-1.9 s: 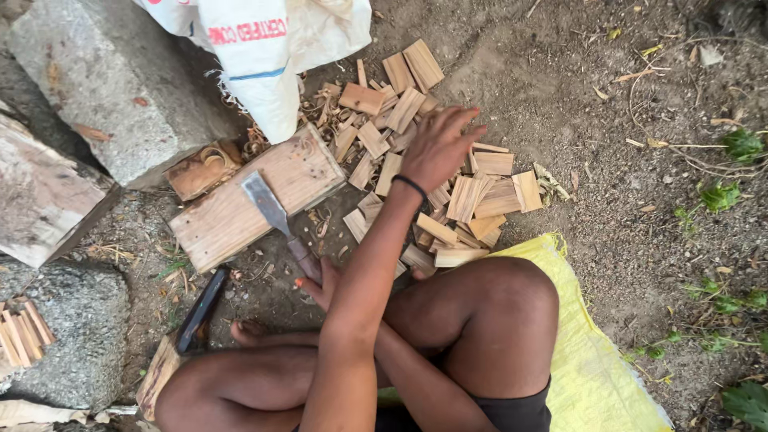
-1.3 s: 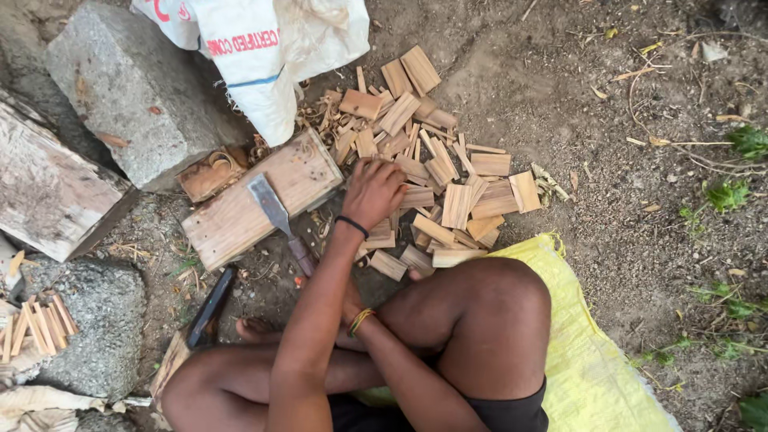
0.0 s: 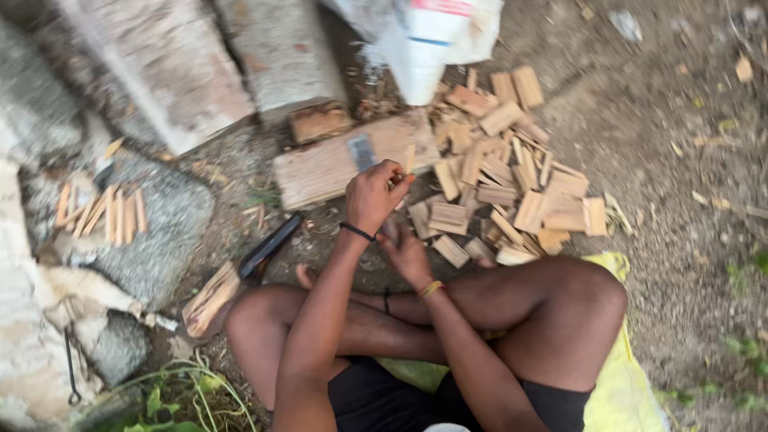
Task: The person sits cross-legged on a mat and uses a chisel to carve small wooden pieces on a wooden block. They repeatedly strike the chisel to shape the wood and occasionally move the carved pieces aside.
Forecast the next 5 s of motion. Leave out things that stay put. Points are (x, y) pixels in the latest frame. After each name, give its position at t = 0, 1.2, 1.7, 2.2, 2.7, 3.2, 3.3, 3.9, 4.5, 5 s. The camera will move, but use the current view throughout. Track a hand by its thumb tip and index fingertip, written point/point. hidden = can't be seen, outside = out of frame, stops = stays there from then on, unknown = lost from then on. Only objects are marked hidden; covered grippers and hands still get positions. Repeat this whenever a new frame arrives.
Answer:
wide chisel with wooden handle: (379, 198) (398, 195) (397, 196) (391, 217) (388, 229) (393, 216) (400, 216) (398, 214) (398, 212) (398, 220)
thin wooden stick: (409, 161) (320, 153) (313, 155) (288, 167) (288, 167) (288, 167) (296, 167) (335, 165) (339, 145) (344, 153)
left hand: (412, 177)/(398, 174) (358, 158)/(345, 162) (353, 147)/(338, 162) (402, 179)/(393, 154) (423, 196)/(410, 199) (380, 154)/(381, 144) (354, 153)/(355, 136) (348, 163)/(338, 161) (352, 143)/(339, 154) (381, 177)/(366, 158)
right hand: (385, 240)/(395, 232) (396, 234)/(405, 239) (396, 238)/(405, 243) (393, 260)/(415, 227) (393, 273)/(408, 242) (401, 262)/(415, 232) (404, 260)/(421, 231) (399, 258)/(416, 227) (400, 259)/(416, 231) (401, 263)/(419, 233)

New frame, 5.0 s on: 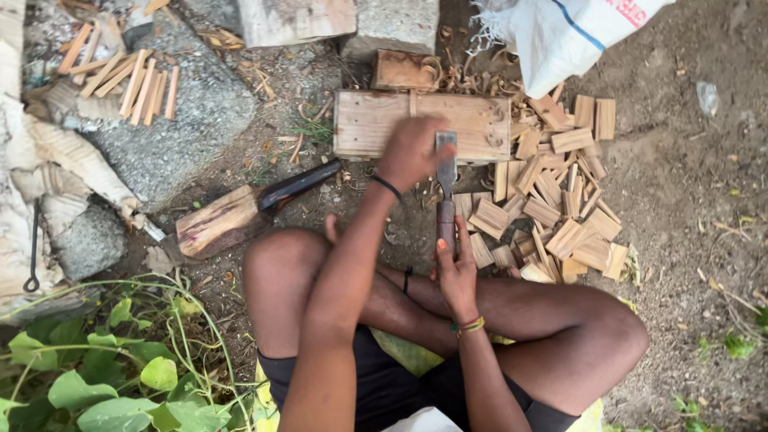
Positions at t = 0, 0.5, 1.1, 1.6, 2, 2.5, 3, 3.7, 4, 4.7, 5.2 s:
wide chisel with wooden handle: (446, 197) (431, 199) (429, 201) (425, 202) (423, 194) (420, 185) (422, 184) (413, 185) (417, 164) (438, 207) (428, 207)
left hand: (451, 149)/(445, 125) (477, 185)/(453, 188) (476, 184)/(455, 188) (471, 178)/(457, 179) (470, 172)/(451, 179) (470, 166)/(447, 170) (475, 163)/(453, 166) (467, 160)/(457, 156) (471, 149)/(446, 146) (487, 190)/(469, 189) (474, 183)/(459, 184)
right hand: (440, 241)/(460, 216) (435, 244)/(447, 220) (431, 245)/(445, 221) (427, 245)/(440, 218) (420, 238)/(438, 211) (415, 230)/(435, 201) (416, 226)/(436, 196) (409, 213)/(426, 189) (409, 205)/(431, 179) (437, 249)/(451, 224) (430, 252)/(445, 225)

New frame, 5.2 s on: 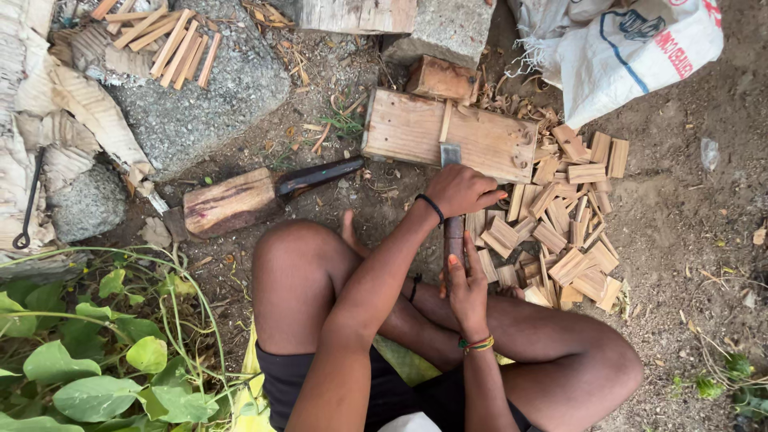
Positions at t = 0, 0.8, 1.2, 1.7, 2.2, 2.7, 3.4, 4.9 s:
wide chisel with wooden handle: (452, 214) (452, 213) (450, 213) (450, 204) (452, 192) (453, 172) (471, 174) (501, 203)
left hand: (502, 196)/(484, 195) (500, 194)/(481, 195) (496, 190)/(475, 194) (495, 183)/(477, 185) (500, 173)/(482, 175) (505, 156)/(481, 154) (491, 166)/(481, 159) (466, 248)/(456, 211)
right hand: (452, 257)/(467, 233) (450, 257)/(465, 233) (450, 256)/(465, 231) (444, 246)/(463, 220) (446, 232)/(465, 209) (443, 208)/(465, 186) (474, 207)/(478, 187) (490, 236)/(510, 221)

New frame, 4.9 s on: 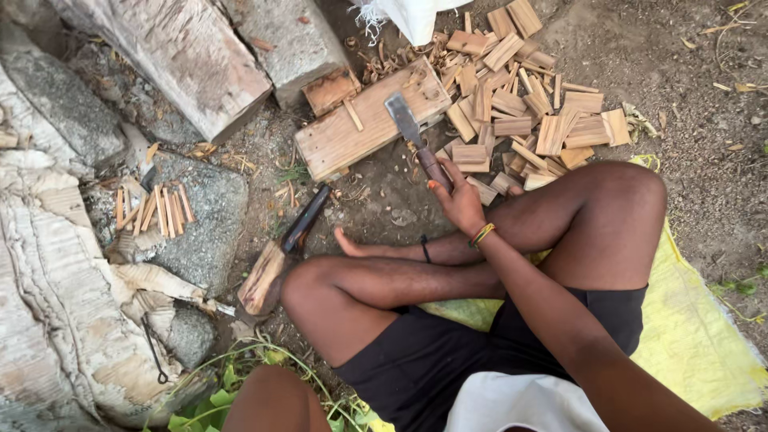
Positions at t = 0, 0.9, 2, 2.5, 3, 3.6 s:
wide chisel with wooden handle: (421, 148) (440, 128) (436, 128) (438, 129) (443, 132) (435, 155)
left hand: (164, 232)/(137, 217) (301, 186)/(281, 169) (377, 133)/(360, 115) (376, 137)/(356, 117) (375, 134)/(356, 122) (385, 130)/(347, 102)
right hand: (432, 180)/(444, 156) (453, 169)/(466, 146) (446, 166)/(458, 150) (446, 168)/(457, 154) (451, 171)/(460, 159) (442, 198)/(455, 173)

